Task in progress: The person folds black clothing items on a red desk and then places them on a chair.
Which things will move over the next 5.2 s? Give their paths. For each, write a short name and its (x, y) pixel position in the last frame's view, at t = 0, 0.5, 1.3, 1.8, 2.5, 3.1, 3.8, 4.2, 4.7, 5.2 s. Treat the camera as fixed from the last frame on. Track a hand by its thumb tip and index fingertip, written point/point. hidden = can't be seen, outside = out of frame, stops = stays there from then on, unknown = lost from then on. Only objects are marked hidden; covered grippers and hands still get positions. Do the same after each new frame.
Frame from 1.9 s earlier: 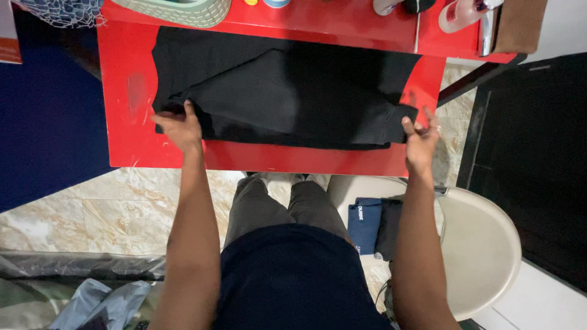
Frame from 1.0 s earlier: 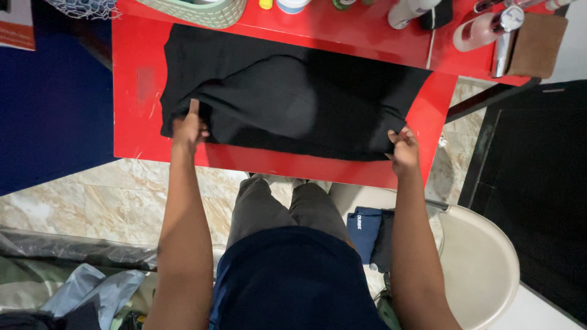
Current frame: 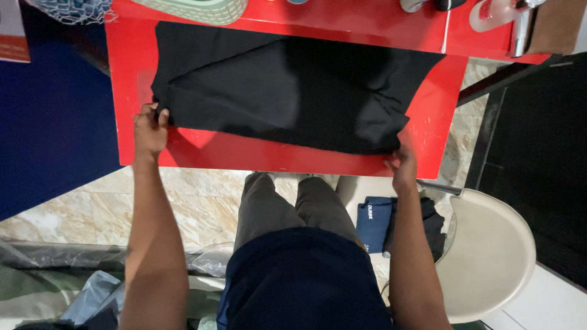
black sweatshirt: (286, 92) (296, 99) (301, 109) (309, 106) (307, 114) (308, 126) (309, 122) (318, 127) (309, 136) (304, 134)
left hand: (167, 113)/(157, 106) (185, 144)/(172, 139) (259, 171)/(259, 163) (290, 58)/(281, 27) (300, 81)/(298, 59) (292, 112)/(278, 96) (233, 72)/(253, 67) (210, 85)/(227, 80) (229, 97)/(248, 99) (290, 161)/(305, 160)
right hand: (403, 148)/(399, 145) (418, 152)/(428, 144) (334, 167)/(351, 137) (336, 144)/(343, 115) (323, 133)/(335, 100) (370, 61)/(364, 67) (419, 107)/(392, 93) (449, 151)/(440, 137) (403, 202)/(398, 187) (316, 178)/(314, 170)

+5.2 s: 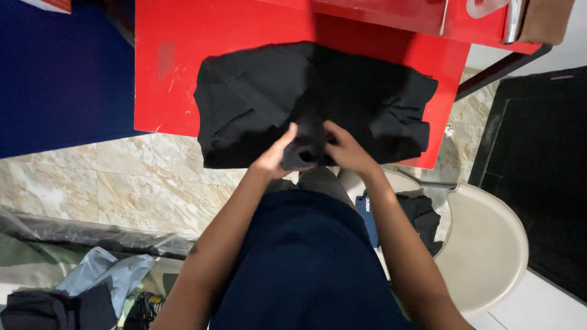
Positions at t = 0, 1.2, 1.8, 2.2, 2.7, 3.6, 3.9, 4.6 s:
black sweatshirt: (310, 104) (319, 114) (312, 114) stops
left hand: (295, 128)/(309, 133) (257, 128)/(268, 131) (257, 158)/(255, 166) (271, 146)/(272, 154) (270, 104)/(259, 105) (253, 89)/(243, 84) (254, 78)/(242, 76) (299, 118)/(299, 91)
right hand: (318, 145)/(317, 137) (418, 94)/(433, 90) (372, 106)/(390, 84) (308, 176)/(303, 135) (360, 148)/(369, 126) (416, 122)/(419, 122) (418, 128)/(426, 128) (340, 116)/(353, 94)

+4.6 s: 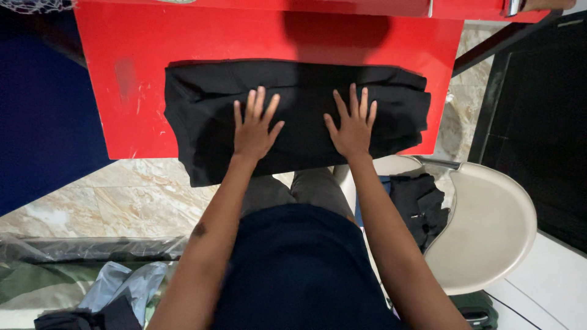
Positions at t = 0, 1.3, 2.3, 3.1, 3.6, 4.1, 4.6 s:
black sweatshirt: (295, 117) (302, 114) (251, 118) (254, 114) (259, 112) (311, 113) (266, 123)
left hand: (282, 123)/(277, 95) (376, 130)/(372, 102) (296, 109)/(280, 90) (312, 168)/(302, 138) (304, 121)/(302, 95) (274, 127)/(272, 105) (216, 118)/(228, 106)
right hand: (326, 115)/(337, 90) (413, 121)/(409, 107) (305, 125)/(302, 111) (336, 107)/(360, 82) (334, 124)/(338, 112) (370, 121)/(397, 97) (253, 169)/(241, 128)

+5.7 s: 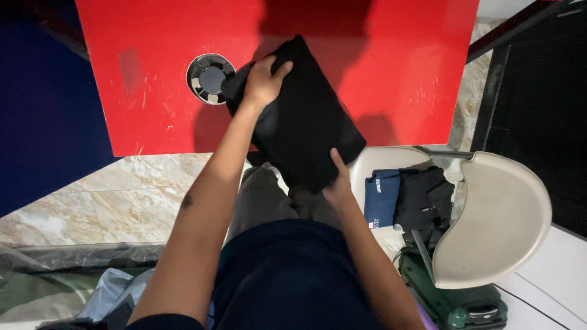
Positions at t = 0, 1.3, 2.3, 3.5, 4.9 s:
black sweatshirt: (295, 115) (303, 82) (312, 110) (314, 102) (213, 109)
left hand: (290, 65)/(275, 66) (308, 68)/(309, 44) (268, 109)/(267, 118) (259, 70)/(262, 69) (158, 133)/(126, 120)
right hand: (335, 152)/(322, 150) (310, 92)/(327, 68) (344, 147)/(329, 111) (363, 102)/(368, 91) (261, 124)/(266, 83)

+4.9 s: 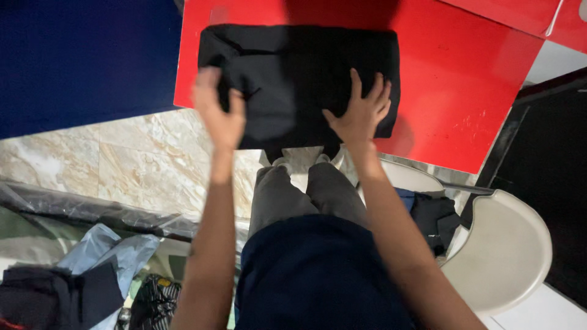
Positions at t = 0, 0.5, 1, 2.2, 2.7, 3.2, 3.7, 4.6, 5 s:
black sweatshirt: (295, 84) (298, 87) (301, 85) (358, 94) (381, 96) (353, 94) (320, 102) (322, 90) (381, 81)
left hand: (236, 93)/(216, 72) (327, 128)/(329, 93) (329, 106)/(327, 88) (394, 123)/(404, 93) (425, 115)/(425, 90) (303, 82)/(313, 75) (299, 145)/(286, 146) (328, 122)/(318, 117) (419, 142)/(409, 124)
right hand: (330, 110)/(352, 74) (332, 128)/(348, 80) (338, 111)/(349, 78) (467, 124)/(465, 114) (496, 134)/(486, 127) (393, 128)/(434, 86) (312, 96)/(305, 74) (329, 161)/(333, 106) (429, 125)/(435, 93)

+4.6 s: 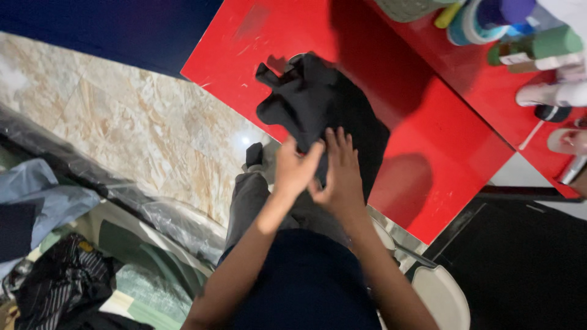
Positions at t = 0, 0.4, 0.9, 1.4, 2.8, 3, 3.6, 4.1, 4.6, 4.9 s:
black sweatshirt: (326, 115) (372, 123) (353, 147) (346, 158) (343, 260) (349, 264) (366, 266) (366, 266) (366, 266) hidden
left hand: (321, 144)/(313, 136) (395, 191)/(392, 172) (338, 124)/(325, 114) (360, 149)/(346, 142) (353, 259)/(363, 244) (353, 260)/(370, 253) outside outside outside (6, 328)/(6, 322)
right hand: (308, 180)/(331, 132) (406, 181)/(420, 156) (395, 188)/(393, 186) (392, 212)/(388, 205) (342, 287)/(352, 301) (338, 297)/(349, 310) outside outside outside outside

